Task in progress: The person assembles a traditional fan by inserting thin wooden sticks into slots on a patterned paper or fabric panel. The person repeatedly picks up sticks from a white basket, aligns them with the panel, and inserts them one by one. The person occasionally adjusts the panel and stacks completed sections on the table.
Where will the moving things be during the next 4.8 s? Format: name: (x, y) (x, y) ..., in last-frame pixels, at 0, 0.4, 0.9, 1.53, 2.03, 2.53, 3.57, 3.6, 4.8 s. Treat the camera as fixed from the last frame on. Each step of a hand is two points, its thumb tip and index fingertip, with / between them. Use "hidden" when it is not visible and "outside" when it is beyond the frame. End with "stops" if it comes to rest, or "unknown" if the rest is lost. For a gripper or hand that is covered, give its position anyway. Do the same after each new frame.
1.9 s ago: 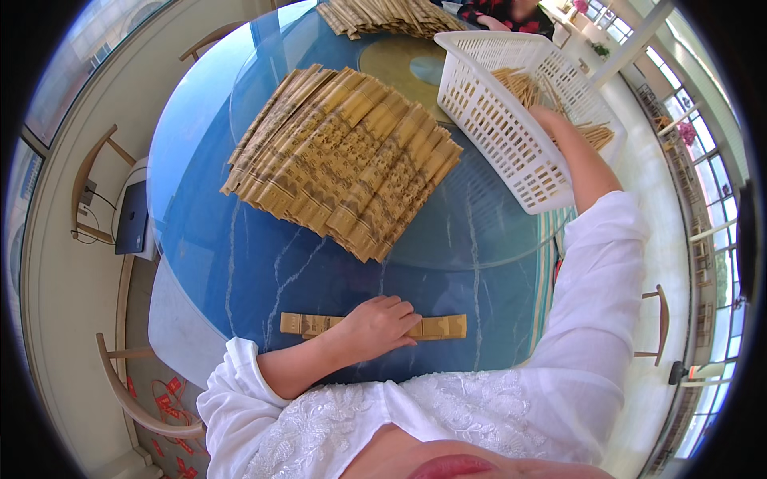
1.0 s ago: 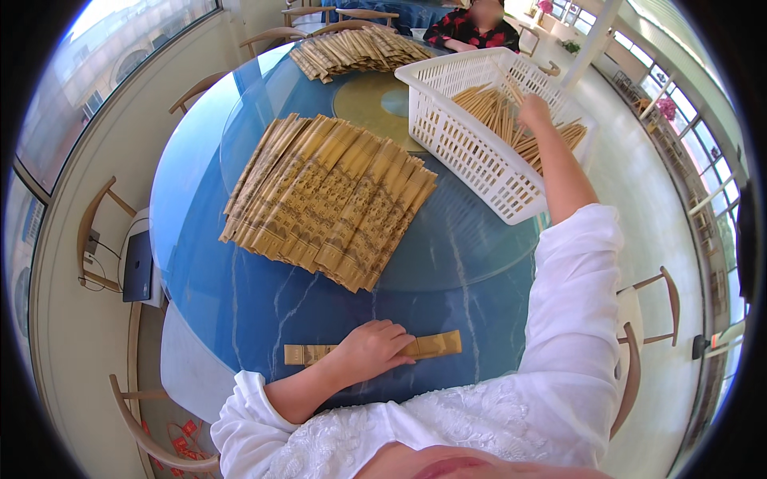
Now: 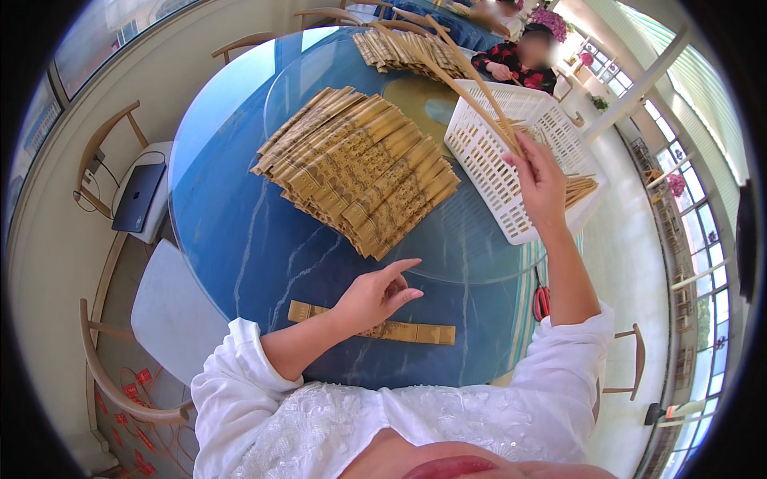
thin wooden stick: (477, 81) (404, 260) (395, 254) (415, 272) (419, 272) (423, 273) (479, 247) (478, 248) (467, 235)
thin wooden stick: (455, 86) (392, 254) (391, 258) (411, 277) (415, 278) (420, 278) (470, 276) (469, 278) (459, 262)
left hand: (418, 295)/(418, 264) (393, 251)/(413, 248) (391, 248)/(411, 251) (415, 277)/(428, 269) (408, 271)/(424, 269) (404, 271)/(418, 271) (411, 341)/(413, 320) (411, 341)/(414, 319) (407, 312)/(407, 307)
right hand: (516, 156)/(515, 134) (455, 300)/(449, 284) (478, 278)/(473, 265) (491, 277)/(481, 268) (490, 274)/(478, 263) (492, 272)/(480, 265) (525, 268)/(520, 266) (524, 268)/(519, 266) (524, 263)/(516, 261)

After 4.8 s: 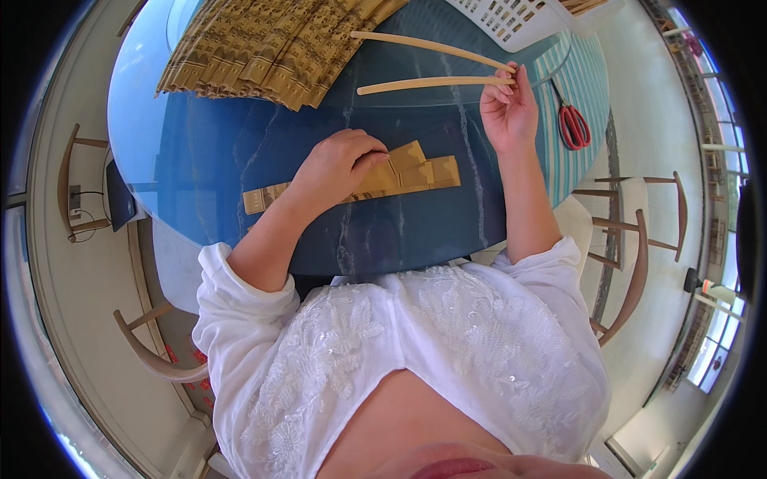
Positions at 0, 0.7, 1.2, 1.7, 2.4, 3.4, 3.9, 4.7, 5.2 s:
gold patterned paper sleeve: (340, 181) (338, 186) (336, 187) (335, 191) (315, 180) (311, 181) stops
thin wooden stick: (435, 47) (429, 69) (422, 75) (427, 86) (465, 104) (465, 99) (466, 96) (465, 93) (459, 100)
thin wooden stick: (436, 81) (431, 101) (423, 106) (435, 120) (471, 143) (477, 134) stops
left hand: (382, 158)/(381, 152) (390, 182)/(392, 152) (406, 182)/(418, 158) (402, 187)/(409, 170) (370, 153)/(382, 133) (365, 133)/(376, 126) (369, 133)/(376, 124) (362, 121)/(370, 117) (370, 141)/(368, 134)
right hand: (525, 71)/(513, 68) (525, 69)/(511, 69) (521, 69)/(507, 70) (525, 69)/(512, 71) (531, 68)/(519, 74) (543, 69)/(532, 74) stops

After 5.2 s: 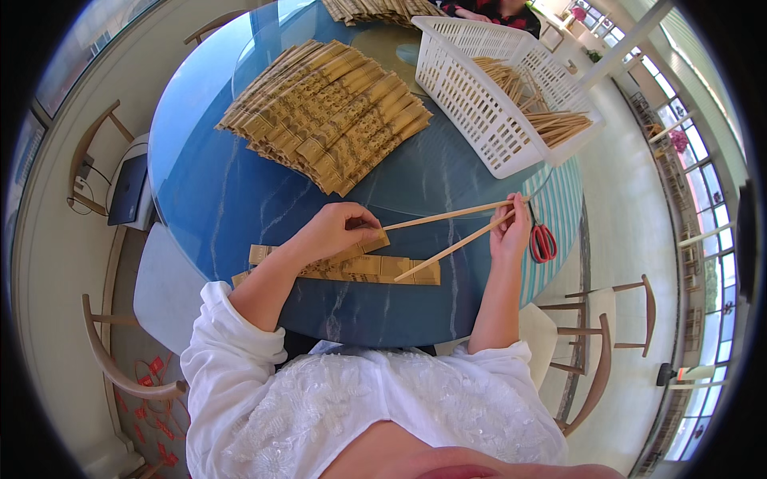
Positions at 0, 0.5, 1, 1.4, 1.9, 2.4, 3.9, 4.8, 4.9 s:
thin wooden stick: (451, 214) (451, 214) (448, 217) (449, 216) (448, 217) (448, 207) (445, 208) (460, 201) (463, 202)
thin wooden stick: (458, 244) (456, 245) (455, 247) (456, 247) (457, 248) (457, 239) (453, 242) (467, 233) (471, 236)
left hand: (375, 234)/(375, 229) (372, 242)/(374, 230) (374, 241)/(372, 232) (373, 238)/(372, 231) (375, 240)/(375, 231) (376, 236)/(376, 229) (373, 242)/(375, 234) (373, 228)/(382, 214) (375, 232)/(384, 216)
right hand: (522, 194)/(511, 199) (520, 194)/(508, 199) (514, 194)/(503, 199) (513, 194)/(503, 198) (510, 193)/(501, 198) (505, 190)/(498, 195) (510, 186)/(501, 190) (534, 180)/(521, 183) (540, 183)/(526, 185)

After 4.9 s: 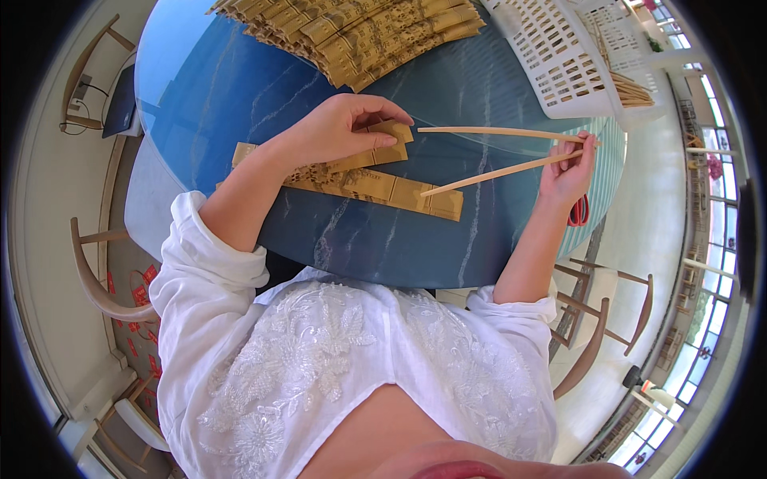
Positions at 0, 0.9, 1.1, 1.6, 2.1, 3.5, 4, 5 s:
left hand: (392, 142)/(406, 124) (392, 140)/(406, 124) (395, 139)/(408, 123) (392, 137)/(409, 123) (392, 140)/(410, 123) (392, 140)/(395, 132) (389, 137)/(388, 134) (387, 140)/(388, 136)
right hand: (597, 140)/(581, 136) (599, 143)/(581, 136) (603, 145)/(584, 138) (605, 149)/(586, 142) (608, 155)/(588, 146) (603, 150)/(583, 143) (594, 145)/(578, 145) unknown

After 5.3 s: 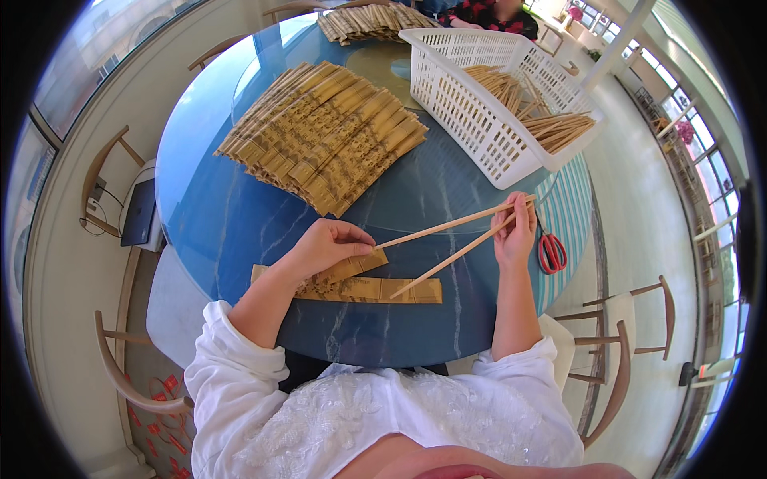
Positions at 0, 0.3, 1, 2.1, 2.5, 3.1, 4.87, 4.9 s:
thin wooden stick: (454, 223) (452, 224) (453, 222) (452, 222) (445, 226) (444, 227) (402, 244) (402, 244)
thin wooden stick: (458, 254) (456, 256) (461, 254) (458, 256) (446, 262) (444, 260) (435, 287) (435, 287)
right hand: (525, 196)/(510, 203) (523, 195)/(509, 203) (526, 192)/(513, 200) (517, 187)/(506, 198) (494, 190)/(489, 202) (494, 192)/(486, 206) (455, 208)/(453, 222) (456, 207)/(454, 221)

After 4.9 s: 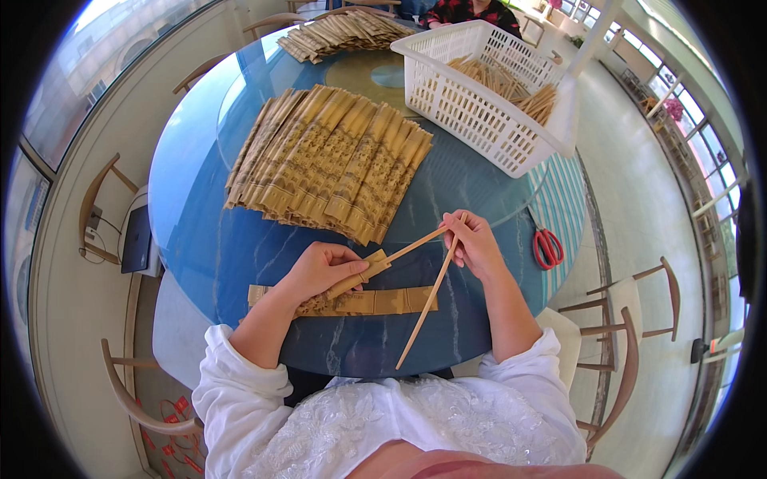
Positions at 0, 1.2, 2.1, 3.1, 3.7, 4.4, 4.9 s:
thin wooden stick: (431, 295) (440, 304) (437, 305) (426, 310) (421, 316) (464, 227) (465, 234)
left hand: (364, 265)/(364, 268) (366, 266)/(365, 271) (365, 266)/(364, 271) (369, 266)/(367, 271) (374, 267)/(372, 272) (376, 270)/(375, 275) (379, 272)/(378, 275)
right hand: (446, 213)/(446, 228) (434, 233)/(437, 244) (429, 236)/(432, 244) (407, 251)/(414, 258) (394, 261)/(401, 264) (540, 182)/(526, 195) (542, 186)/(529, 197)

